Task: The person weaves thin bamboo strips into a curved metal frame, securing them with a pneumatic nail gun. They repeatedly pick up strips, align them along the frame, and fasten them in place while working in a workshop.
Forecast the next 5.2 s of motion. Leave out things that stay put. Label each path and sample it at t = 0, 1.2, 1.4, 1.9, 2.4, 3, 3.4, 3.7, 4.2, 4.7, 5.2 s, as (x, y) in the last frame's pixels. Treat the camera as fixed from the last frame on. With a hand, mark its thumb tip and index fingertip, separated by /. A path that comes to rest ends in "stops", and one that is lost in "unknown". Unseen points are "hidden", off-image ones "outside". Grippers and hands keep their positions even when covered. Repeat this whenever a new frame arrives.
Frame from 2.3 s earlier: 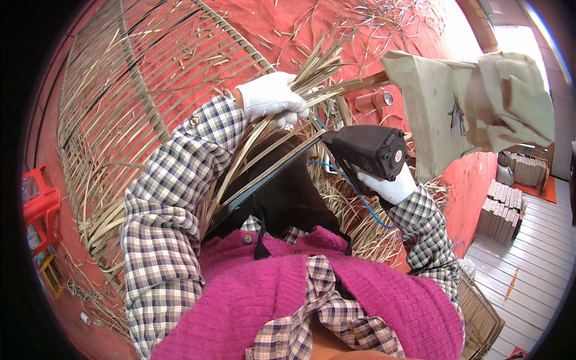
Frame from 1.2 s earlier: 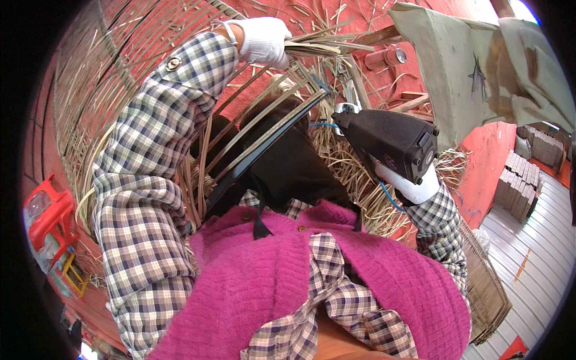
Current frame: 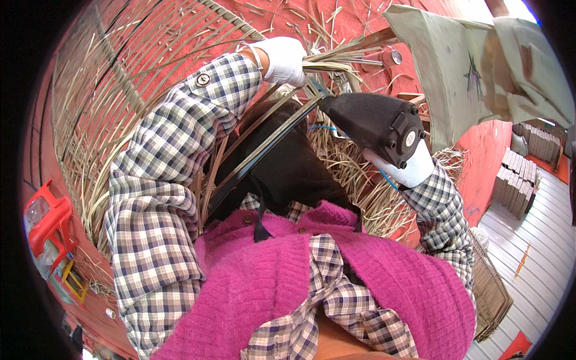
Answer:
black pneumatic nail gun: (373, 126) (371, 107) (367, 108) (362, 109) (412, 105) (447, 84) (458, 93) stops
bundle of thin bamboo strips: (295, 64) (304, 68) (305, 66) (306, 65) (287, 59) (279, 76) (289, 73) (286, 75) (272, 51) (283, 59) (274, 57)
left hand: (300, 82)/(291, 72) (303, 80)/(298, 74) (303, 80)/(298, 73) (308, 84)/(299, 73) (298, 80)/(292, 74) (299, 90)/(293, 79) (307, 86)/(306, 65) (304, 89)/(304, 75) (305, 37)/(308, 47) (314, 51)/(304, 75) (304, 71)/(293, 69)
right hand: (367, 160)/(363, 127) (375, 139)/(371, 113) (370, 139)/(365, 112) (367, 134)/(362, 115) (409, 127)/(411, 107) (441, 90)/(455, 80) (367, 103)/(372, 80) (311, 102)/(317, 85) (321, 87)/(318, 73) (299, 76)/(302, 77) (322, 52)/(312, 60)

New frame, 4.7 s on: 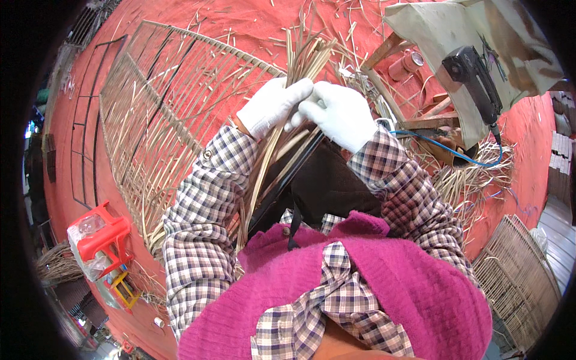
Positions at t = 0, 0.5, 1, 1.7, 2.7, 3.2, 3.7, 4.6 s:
black pneumatic nail gun: (474, 81) (474, 81) (474, 81) (474, 81) (474, 81) (471, 72) (475, 65) (378, 125)
bundle of thin bamboo strips: (288, 94) (280, 94) (226, 78) (281, 101) (306, 97) (312, 100) (316, 98) (333, 100)
left hand: (313, 80)/(312, 104) (309, 101)/(300, 100) (261, 64)/(260, 61) (301, 111)/(296, 108) (317, 108)/(312, 103) (321, 109)/(314, 105) (317, 113)/(313, 104) (326, 113)/(324, 105)
right hand: (305, 106)/(312, 106) (320, 80)/(316, 88) (305, 106)/(308, 108) (329, 118)/(324, 113) (338, 127)/(331, 120) (461, 86)/(466, 70) (472, 80)/(481, 69) (387, 161)/(379, 123)

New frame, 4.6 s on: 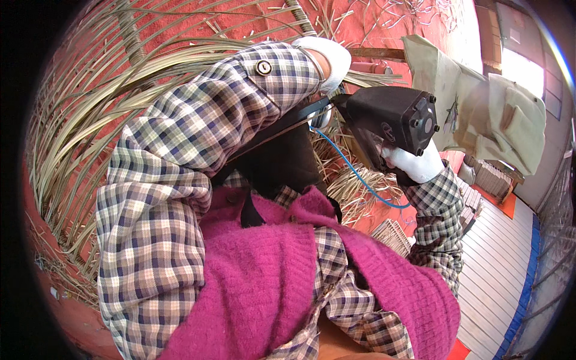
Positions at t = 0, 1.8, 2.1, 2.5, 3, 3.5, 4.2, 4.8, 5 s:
black pneumatic nail gun: (385, 121) (457, 143) stops
bundle of thin bamboo strips: (335, 72) (299, 50) (299, 57) (302, 50) (322, 52) (313, 58) (272, 65) (278, 57) (274, 46)
single bamboo strip: hidden hidden hidden hidden hidden hidden (261, 125) (296, 84) (323, 112)
left hand: (322, 80)/(320, 71) (312, 70)/(307, 59) (312, 73)/(305, 65) (316, 71)/(310, 61) (338, 65)/(323, 73) (337, 46)/(329, 51) (293, 68)/(288, 66) (302, 56)/(297, 62) (298, 44)/(291, 59)
right hand: (382, 155)/(382, 119) (360, 105)/(360, 94) (318, 107)/(310, 107) (325, 64)/(318, 58) (337, 68)/(325, 56) (276, 100)/(259, 83) (287, 90)/(273, 89) (286, 80)/(276, 80) (372, 94)/(361, 98)

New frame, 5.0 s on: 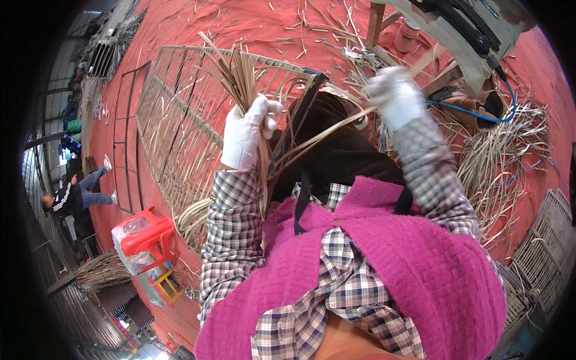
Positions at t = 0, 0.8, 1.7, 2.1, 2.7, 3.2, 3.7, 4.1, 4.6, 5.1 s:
bundle of thin bamboo strips: (249, 112) (218, 113) (47, 247) (270, 82) (319, 103) (334, 110) (285, 107) (296, 103) stops
single bamboo strip: (360, 115) (305, 150) (348, 105) (471, 139) (356, 123) (378, 104) (347, 114) (334, 103) stops
left hand: (263, 97)/(273, 107) (235, 100)/(237, 105) (44, 223)/(37, 225) (286, 76)/(284, 77) (339, 99)/(337, 106) (350, 107)/(348, 113) (304, 105)/(300, 101) (312, 107)/(308, 101) (315, 101)/(308, 106) (317, 101)/(309, 107)
right hand: (392, 63)/(385, 76) (316, 166)/(306, 128) (515, 137)/(515, 135) (509, 148)/(513, 135) (368, 140)/(356, 135) (379, 111)/(373, 103) (347, 120)/(339, 117) (331, 110)/(322, 115) (331, 112)/(335, 121) (327, 115)/(331, 124)

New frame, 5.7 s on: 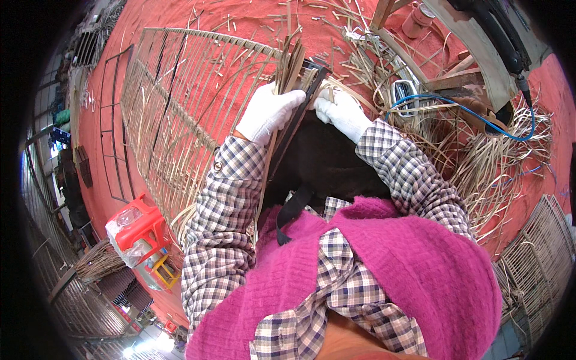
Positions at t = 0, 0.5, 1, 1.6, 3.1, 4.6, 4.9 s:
bundle of thin bamboo strips: (283, 94) (280, 97) (288, 93) (292, 119) (280, 100) (295, 95) (288, 88)
single bamboo strip: (324, 92) (327, 86) (341, 86) (317, 129) (316, 97) (326, 88) (315, 92)
left hand: (301, 91)/(299, 98) (299, 93)/(300, 90) (308, 91)/(296, 81) (312, 123)/(306, 111) (302, 91)/(297, 96) (314, 92)/(301, 92) (306, 90)/(300, 87)
right hand: (314, 103)/(317, 113) (320, 98)/(321, 110) (334, 98)/(335, 96) (314, 138)/(311, 146) (318, 110)/(319, 117) (324, 92)/(321, 87) (323, 94)/(319, 94)

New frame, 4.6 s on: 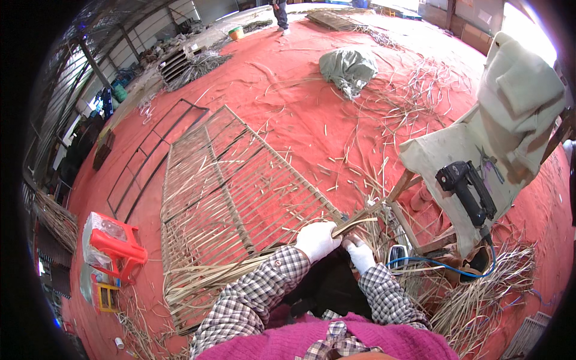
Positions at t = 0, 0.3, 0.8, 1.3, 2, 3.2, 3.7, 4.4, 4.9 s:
black pneumatic nail gun: (465, 189) (465, 189) (465, 189) (465, 189) (465, 189) (465, 189) (472, 184) (365, 228) (372, 232)
bundle of thin bamboo strips: (329, 234) (327, 228) (329, 228) (325, 224) (328, 224) (335, 226) (335, 228) (343, 225) (345, 228)
left hand: (342, 235)/(333, 233) (338, 233)/(333, 230) (336, 235)/(333, 231) (337, 230)/(335, 228) (341, 232)/(334, 235) (346, 238)/(339, 241) (347, 235)/(338, 238) (347, 243)/(347, 243) (357, 238)/(351, 238)
right hand: (344, 239)/(343, 235) (344, 240)/(340, 239) (343, 242)/(338, 247) (343, 241)/(341, 246) (340, 238)/(342, 241) (356, 262)/(358, 254) (472, 199)/(485, 180) (390, 247)/(383, 233) (387, 254)/(388, 246)

